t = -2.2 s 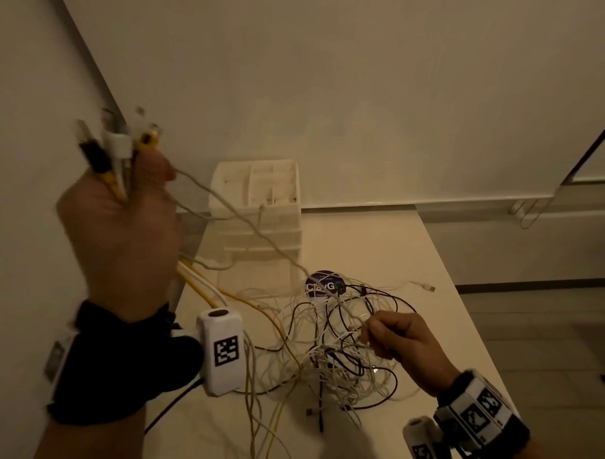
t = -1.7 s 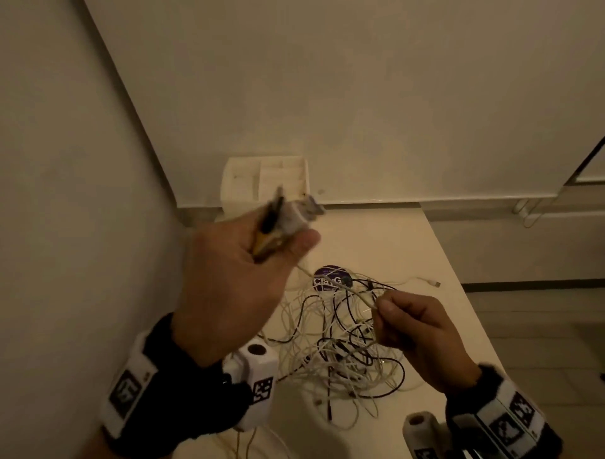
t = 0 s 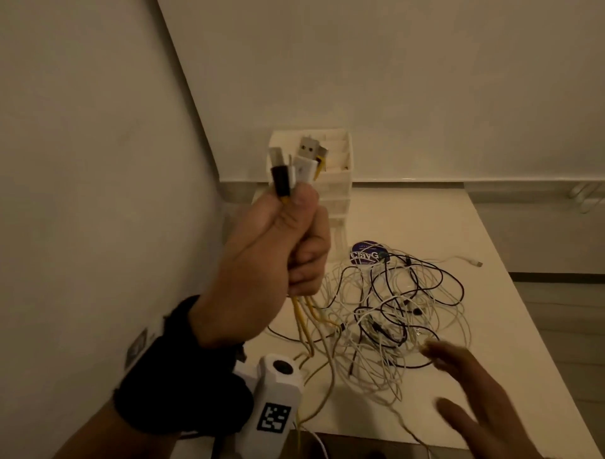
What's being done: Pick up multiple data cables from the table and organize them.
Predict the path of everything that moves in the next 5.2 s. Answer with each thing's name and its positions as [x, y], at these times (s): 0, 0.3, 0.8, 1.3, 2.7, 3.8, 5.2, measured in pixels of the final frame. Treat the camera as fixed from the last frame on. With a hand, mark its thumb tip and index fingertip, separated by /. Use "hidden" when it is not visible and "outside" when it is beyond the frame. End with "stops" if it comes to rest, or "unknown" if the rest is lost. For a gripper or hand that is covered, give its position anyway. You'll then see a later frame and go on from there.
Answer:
bundle of data cables: hidden [317, 202] [231, 163] [261, 183] [275, 182] [351, 192] [408, 212]
tangle of white and black cables: [392, 317] [392, 317] [392, 317] [392, 317] [343, 253] [404, 307] [445, 282]
white USB cable: hidden hidden hidden hidden [334, 199] [369, 249] [424, 219]

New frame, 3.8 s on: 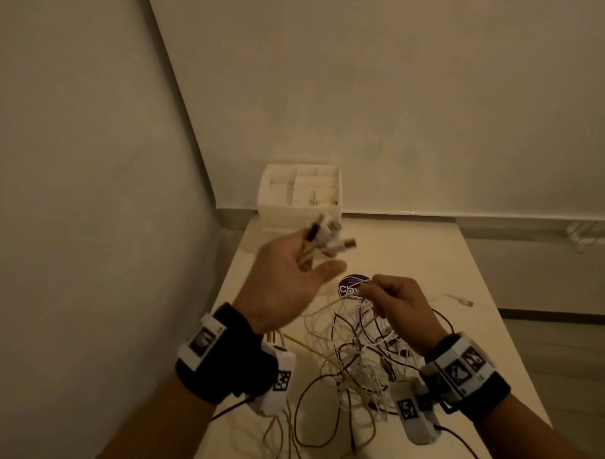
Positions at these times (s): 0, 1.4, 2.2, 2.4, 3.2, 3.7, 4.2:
bundle of data cables: [320, 241] [378, 260] [361, 248] [367, 261] [381, 267] [326, 192] [356, 222]
tangle of white and black cables: [364, 364] [394, 347] [384, 348] [388, 344] [392, 354] [380, 348] [375, 348]
white USB cable: [340, 296] [395, 269] [376, 275] [386, 269] [358, 228] [366, 239] [383, 255]
left hand: [344, 261]/[342, 245] [390, 264]/[391, 266] [375, 253]/[380, 232] [375, 263]/[377, 260] [385, 273]/[390, 263] [341, 192]/[338, 176] [379, 232]/[374, 203]
right hand: [361, 285]/[382, 309] [400, 272]/[409, 300] [384, 280]/[384, 298] [390, 274]/[389, 288] [378, 290]/[373, 304] [384, 298]/[386, 314] [392, 277]/[384, 296]

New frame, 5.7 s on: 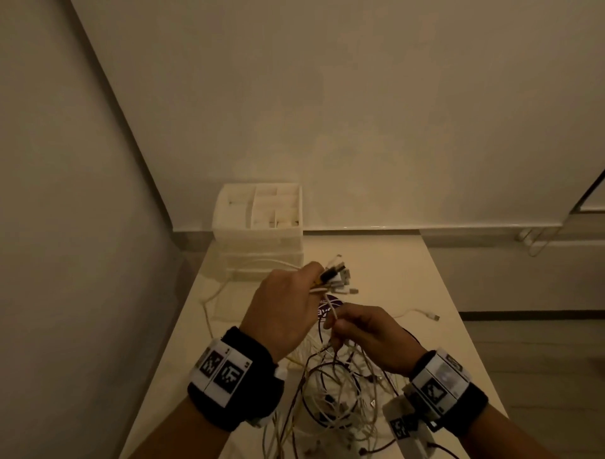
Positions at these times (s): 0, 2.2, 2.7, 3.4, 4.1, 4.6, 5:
bundle of data cables: [333, 278] hidden [145, 315] [151, 306] [114, 358] [191, 330] [285, 306]
tangle of white and black cables: [340, 393] [337, 405] stops
dark braided USB cable: hidden outside outside outside outside [286, 341] [289, 357]

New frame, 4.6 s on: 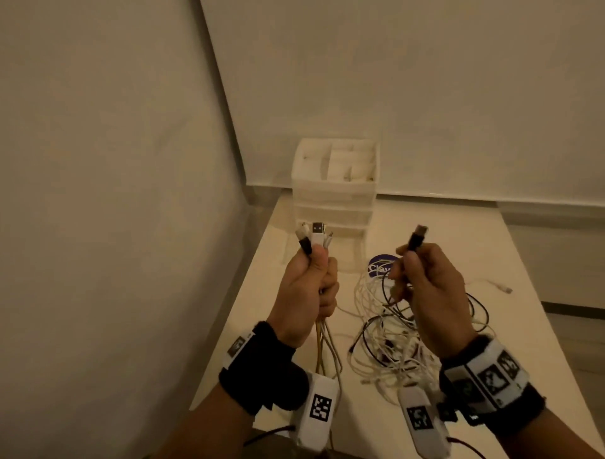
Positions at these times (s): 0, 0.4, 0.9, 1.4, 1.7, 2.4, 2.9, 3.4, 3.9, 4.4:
bundle of data cables: [315, 242] [402, 230] [331, 189] [447, 243] [420, 209] [426, 236] [331, 181] [305, 183] hidden hidden
tangle of white and black cables: [397, 341] [397, 341] [397, 341] [397, 341] [397, 341] [430, 332] [414, 329] [427, 332] stops
dark braided USB cable: [408, 256] [425, 260] [409, 267] [484, 244] [476, 229] [467, 232] [403, 210] [390, 223] hidden hidden
left hand: [323, 245]/[320, 274] [432, 234]/[431, 249] [334, 177]/[355, 206] [471, 257]/[474, 254] [434, 218]/[441, 225] [426, 241]/[441, 242] [350, 181]/[354, 176] [330, 184]/[329, 189] unknown
right hand: [410, 253]/[398, 253] [405, 253]/[408, 271] [427, 305]/[420, 326] [468, 258]/[481, 283] [479, 256]/[476, 288] [466, 244]/[475, 274] [443, 262]/[444, 284] [468, 310]/[467, 332] unknown

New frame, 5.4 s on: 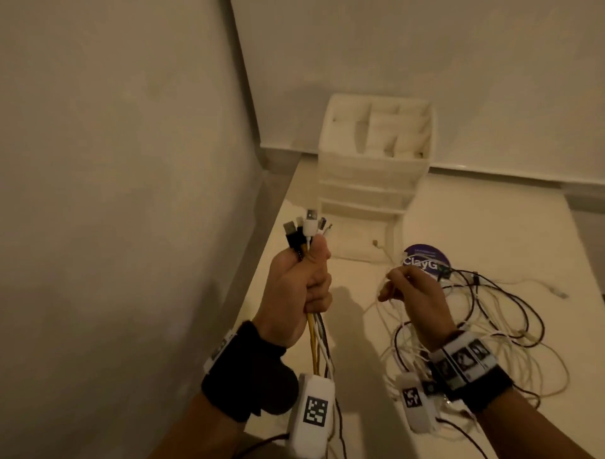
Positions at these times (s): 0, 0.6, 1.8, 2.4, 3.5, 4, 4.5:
bundle of data cables: [307, 238] [507, 247] [459, 200] [435, 161] [444, 172] [443, 249] [497, 320]
tangle of white and black cables: [473, 336] [473, 336] [470, 355] [487, 368] [478, 358] [496, 369] [496, 369]
dark braided USB cable: [336, 407] hidden outside [452, 430] outside outside outside
white charging cable: [389, 263] [488, 312] [494, 300] [506, 240] [484, 245] [461, 390] hidden
left hand: [323, 237]/[319, 263] [530, 244]/[496, 300] [535, 232]/[480, 245] [469, 169]/[459, 160] [486, 180]/[512, 170] [489, 291]/[471, 285] [534, 349]/[473, 367]
right hand: [393, 271]/[387, 283] [494, 323]/[489, 352] [516, 324]/[523, 351] [571, 300]/[550, 332] [518, 292]/[521, 328] unknown

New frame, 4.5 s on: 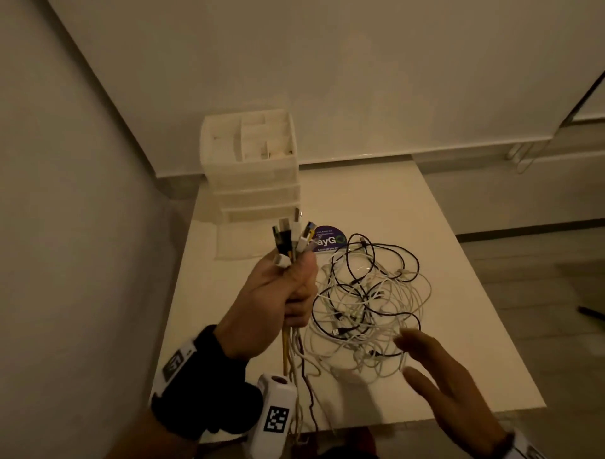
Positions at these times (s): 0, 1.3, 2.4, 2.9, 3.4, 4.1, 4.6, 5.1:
bundle of data cables: [293, 248] [237, 251] [248, 249] [322, 206] [297, 200] [258, 189] [318, 208] [192, 162]
black USB cable: [323, 326] [323, 326] [335, 317] [340, 219] [329, 234] [308, 295] [329, 292] [289, 204]
left hand: [314, 258]/[290, 286] [247, 276]/[244, 282] [261, 249]/[267, 275] [346, 209]/[336, 227] [307, 196]/[329, 219] [295, 196]/[290, 206] [332, 216]/[337, 214] [231, 156]/[214, 151]
right hand: [401, 359]/[398, 322] [281, 400]/[308, 418] [345, 318]/[341, 314] [347, 209]/[345, 228] [336, 234]/[340, 230] [335, 252]/[351, 275] [352, 225]/[345, 248] [363, 241]/[365, 259]

